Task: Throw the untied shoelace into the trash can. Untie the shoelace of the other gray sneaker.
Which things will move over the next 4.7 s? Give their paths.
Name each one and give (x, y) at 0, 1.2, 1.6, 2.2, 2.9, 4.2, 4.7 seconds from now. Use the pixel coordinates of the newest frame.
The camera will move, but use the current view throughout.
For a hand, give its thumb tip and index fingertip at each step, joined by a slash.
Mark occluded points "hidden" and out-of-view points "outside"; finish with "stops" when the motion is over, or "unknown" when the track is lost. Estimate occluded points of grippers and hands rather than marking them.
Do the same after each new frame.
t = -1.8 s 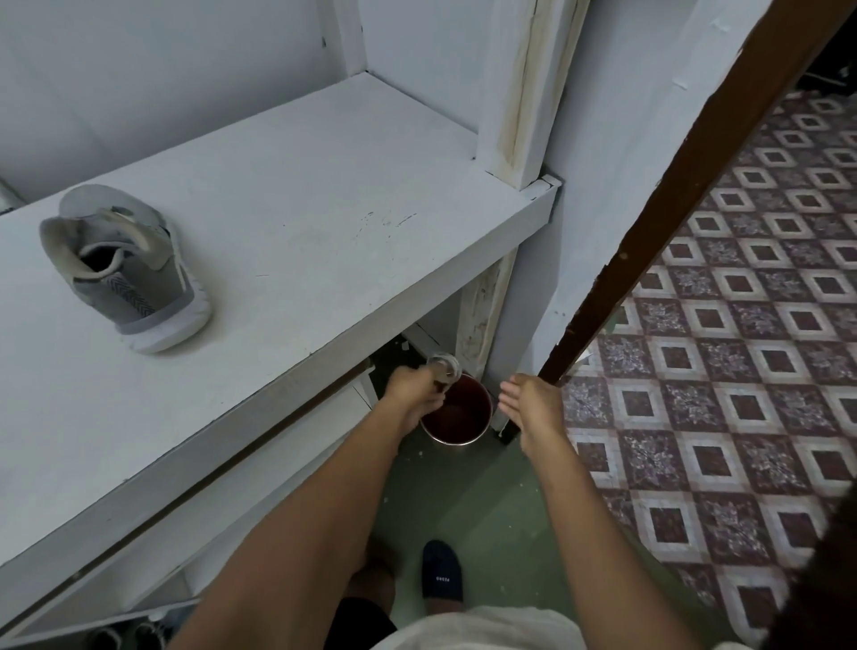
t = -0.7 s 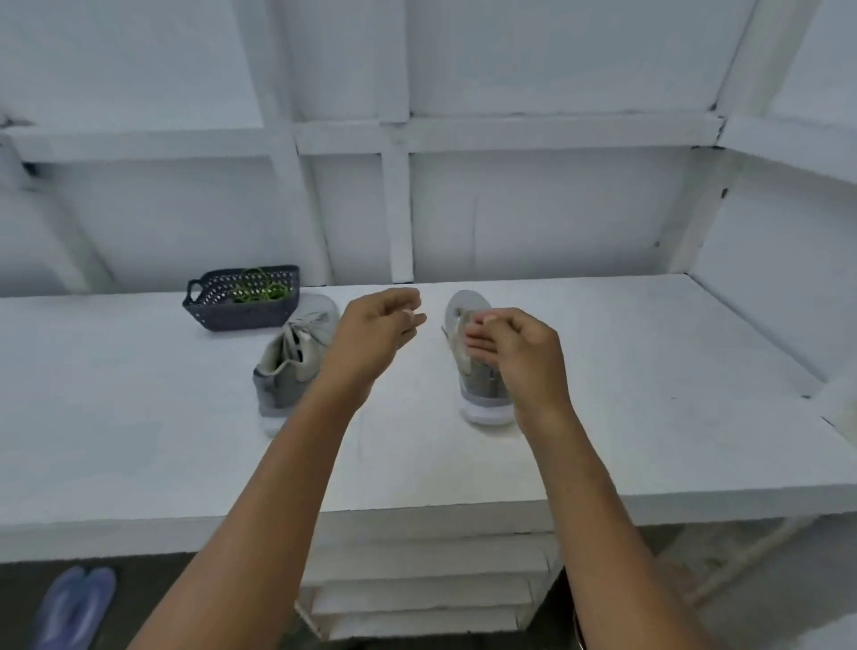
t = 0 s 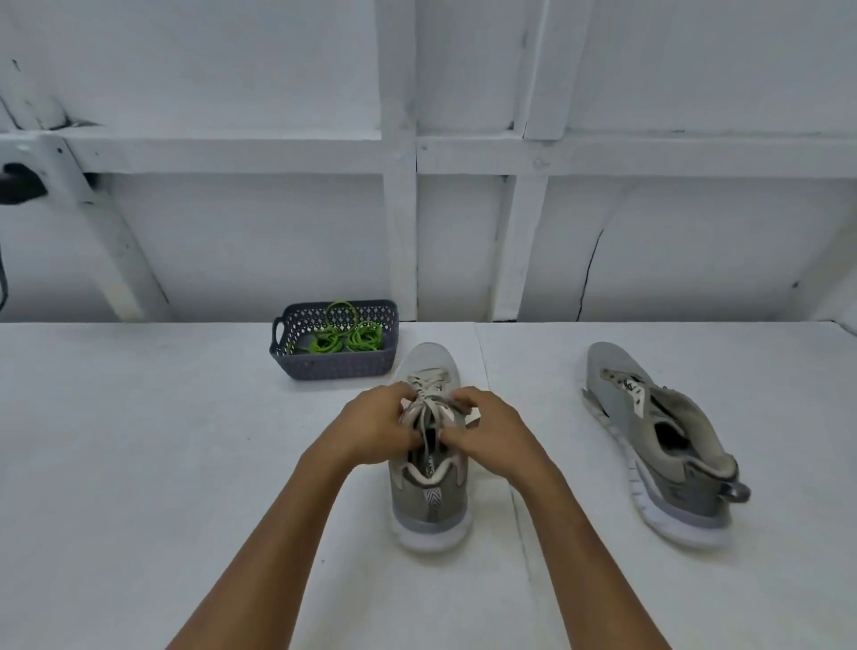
gray sneaker: (430, 456) (480, 459) (481, 458) (481, 458) (485, 456) stops
gray shoelace: (430, 399) (484, 400) (491, 396) (480, 395) (485, 392) (483, 391) (482, 399)
left hand: (420, 434)/(419, 401) (472, 408)/(473, 402) (509, 429)/(472, 405) (462, 373)/(455, 385) (499, 429)/(457, 426) (432, 351)/(442, 373) (466, 410)/(453, 411)
right hand: (437, 431)/(440, 401) (495, 401)/(497, 403) (499, 383)/(500, 392) (499, 391)/(499, 397) (498, 387)/(500, 399) (529, 368)/(523, 374) (510, 387)/(525, 398)

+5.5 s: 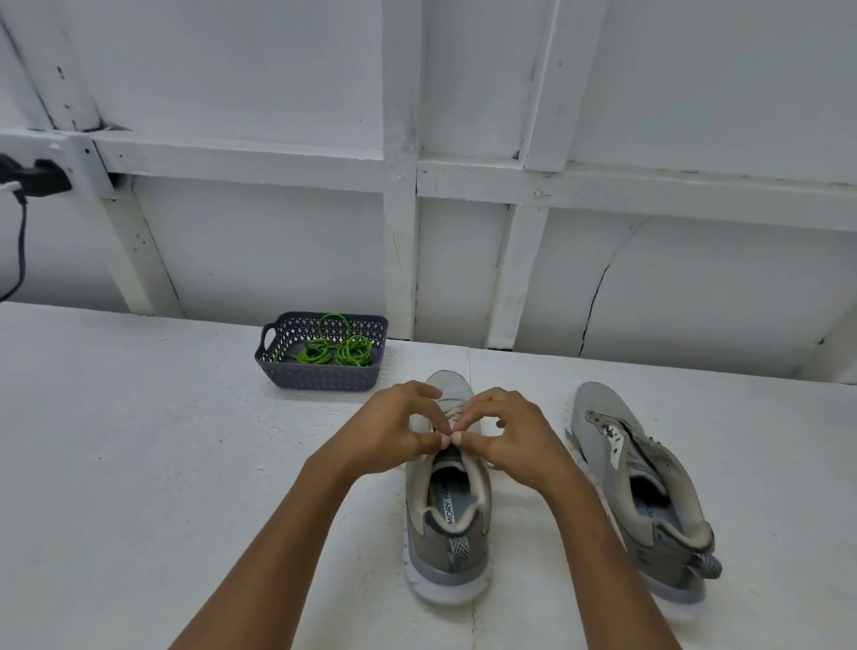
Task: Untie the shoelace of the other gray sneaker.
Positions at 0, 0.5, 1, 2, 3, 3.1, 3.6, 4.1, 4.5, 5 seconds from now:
left hand: (450, 437)/(454, 431) (430, 434)/(430, 435) (441, 447)/(427, 442) (377, 335)/(372, 342) (442, 456)/(423, 407) (436, 451)/(421, 397) (415, 453)/(412, 411) (433, 447)/(404, 439) (429, 441)/(415, 454) (429, 442)/(417, 449)
right hand: (449, 435)/(452, 429) (451, 438)/(458, 435) (473, 430)/(471, 423) (528, 347)/(523, 332) (450, 457)/(461, 413) (456, 457)/(463, 411) (477, 463)/(471, 418) (461, 452)/(448, 420) (469, 404)/(474, 409) (434, 434)/(431, 428)

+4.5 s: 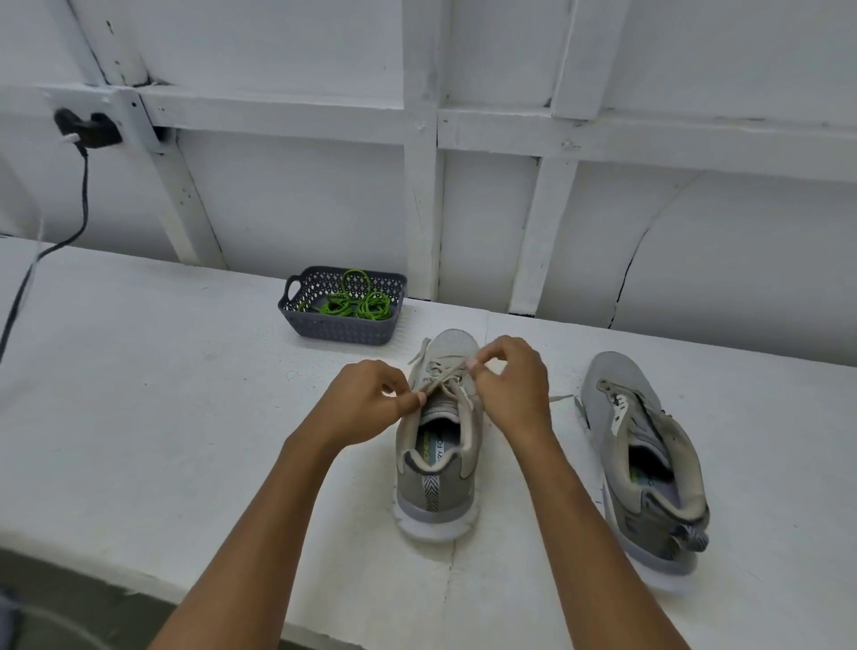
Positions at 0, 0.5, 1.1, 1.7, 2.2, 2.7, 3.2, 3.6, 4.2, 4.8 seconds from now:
gray shoelace: (447, 375) (432, 380) (432, 376) (458, 371) (456, 380) (445, 376) (443, 364) (456, 394) (444, 374) (445, 376)
left hand: (425, 392)/(411, 403) (425, 392)/(413, 398) (427, 393)/(413, 400) (429, 393)/(409, 399) (456, 399)/(454, 389) (413, 356)/(409, 354) (434, 323)/(434, 332) (469, 406)/(463, 387) (416, 360)/(395, 347) (419, 382)/(401, 400)
right hand: (469, 360)/(472, 364) (431, 386)/(429, 380) (430, 382)/(439, 383) (495, 318)/(497, 321) (452, 385)/(469, 376) (469, 383)/(463, 379) (485, 381)/(470, 378) (477, 381)/(464, 378) (459, 381)/(466, 382) (478, 391)/(494, 411)

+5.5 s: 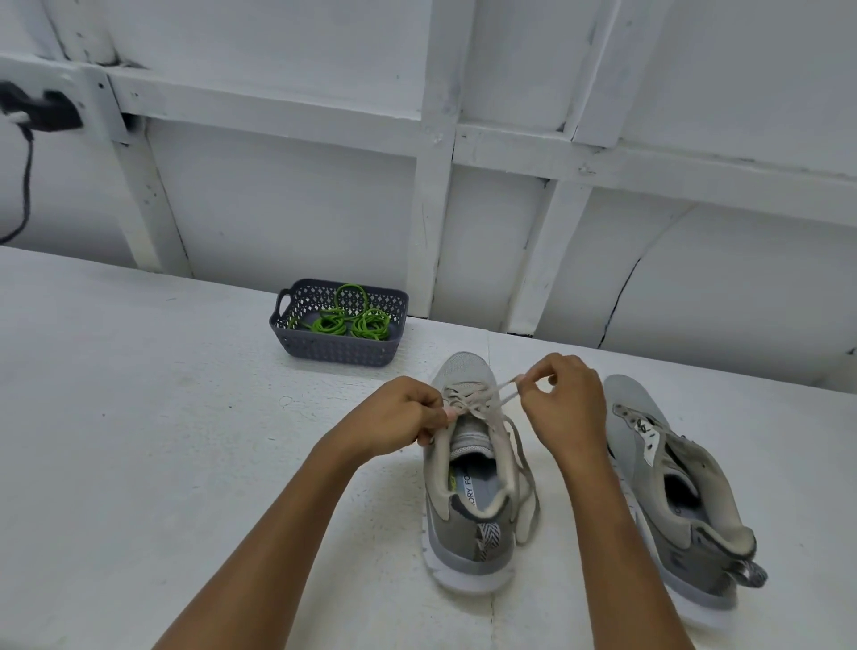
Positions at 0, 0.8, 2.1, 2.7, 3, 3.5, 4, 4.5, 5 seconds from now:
gray shoelace: (479, 399) (482, 403) (483, 411) (492, 417) (474, 402) (477, 397) (487, 400) (481, 398) (480, 404)
left hand: (452, 413)/(433, 433) (454, 414)/(435, 430) (483, 415)/(484, 401) (486, 407)/(479, 407) (449, 388)/(458, 368) (477, 346)/(476, 361) (503, 390)/(498, 397) (484, 354)/(478, 380) (490, 411)/(478, 415)
right hand: (522, 378)/(523, 384) (514, 361)/(515, 365) (487, 411)/(499, 396) (502, 409)/(527, 431) (505, 410)/(519, 434) (509, 415)/(524, 433) (509, 414)/(525, 435) (504, 410)/(504, 410) (495, 408)/(500, 416)

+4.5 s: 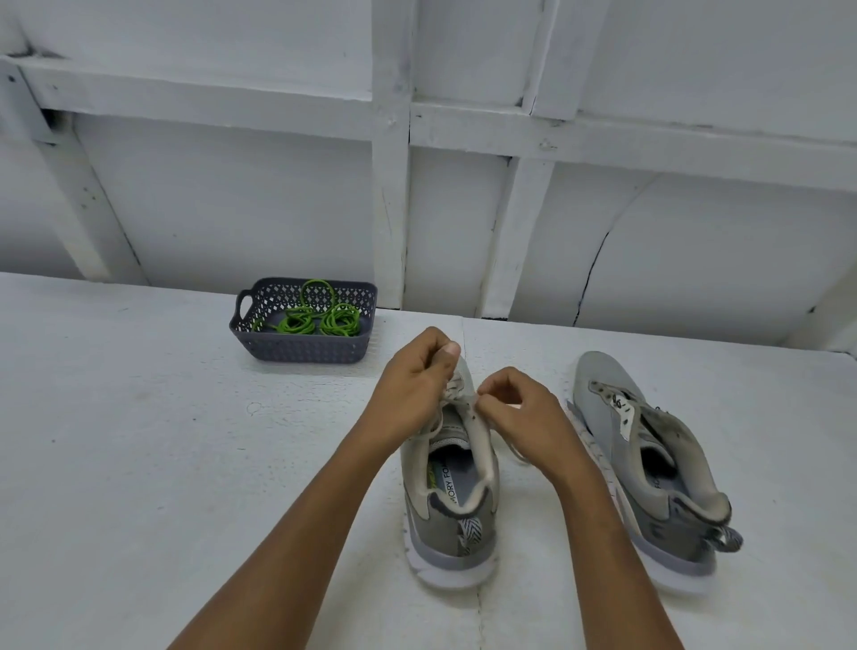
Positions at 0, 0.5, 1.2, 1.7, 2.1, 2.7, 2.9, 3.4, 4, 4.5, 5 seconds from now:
gray shoelace: (454, 389) (455, 394) (444, 389) (444, 391) (436, 392) (446, 384) (446, 392) (443, 385) (433, 393) (458, 388) (449, 389)
left hand: (454, 344)/(449, 371) (465, 401)/(453, 406) (446, 393)/(421, 380) (409, 398)/(387, 423) (409, 398)/(394, 424) (408, 400)/(394, 424) (412, 400)/(396, 425) (413, 399)/(399, 423) (415, 401)/(400, 422) (413, 401)/(398, 422) (440, 389)/(428, 392)
right hand: (479, 399)/(479, 399) (469, 398)/(475, 405) (455, 403)/(477, 408) (485, 401)/(500, 417) (429, 407)/(430, 392) (480, 343)/(470, 351) (464, 358)/(462, 367) (445, 352)/(447, 363) (431, 404)/(437, 404) (482, 326)/(484, 338) (453, 386)/(480, 388)

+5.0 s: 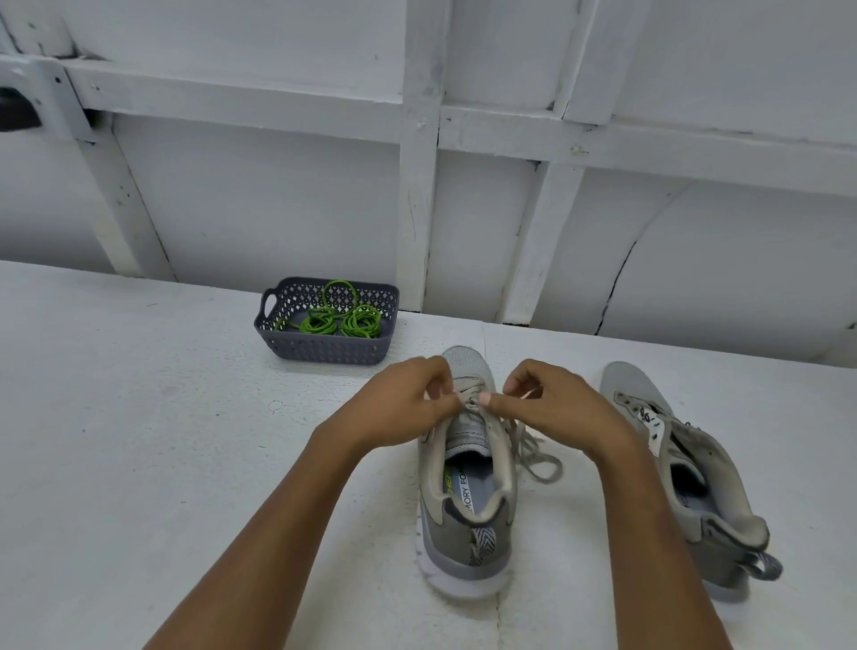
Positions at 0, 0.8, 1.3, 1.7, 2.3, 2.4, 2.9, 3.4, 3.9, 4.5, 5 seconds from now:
gray shoelace: (471, 395) (467, 394) (471, 392) (485, 401) (461, 399) (466, 396) (466, 396) (450, 392) (474, 391) (482, 390) (462, 394)
left hand: (463, 395)/(450, 398) (432, 370)/(447, 357) (459, 330)/(460, 345) (488, 408)/(475, 412) (412, 360)/(408, 365) (424, 376)/(403, 368) (425, 393)/(406, 415) (432, 396)/(423, 423) (436, 395)/(424, 419) (434, 396)/(432, 419) (437, 398)/(435, 417)
right hand: (477, 393)/(503, 396) (496, 394)/(486, 406) (499, 396)/(489, 391) (498, 395)/(490, 396) (499, 397)/(496, 403) (488, 399)/(491, 400) (509, 399)/(529, 414) (445, 397)/(445, 389) (488, 373)/(481, 358) (510, 330)/(511, 333) (468, 399)/(475, 403)

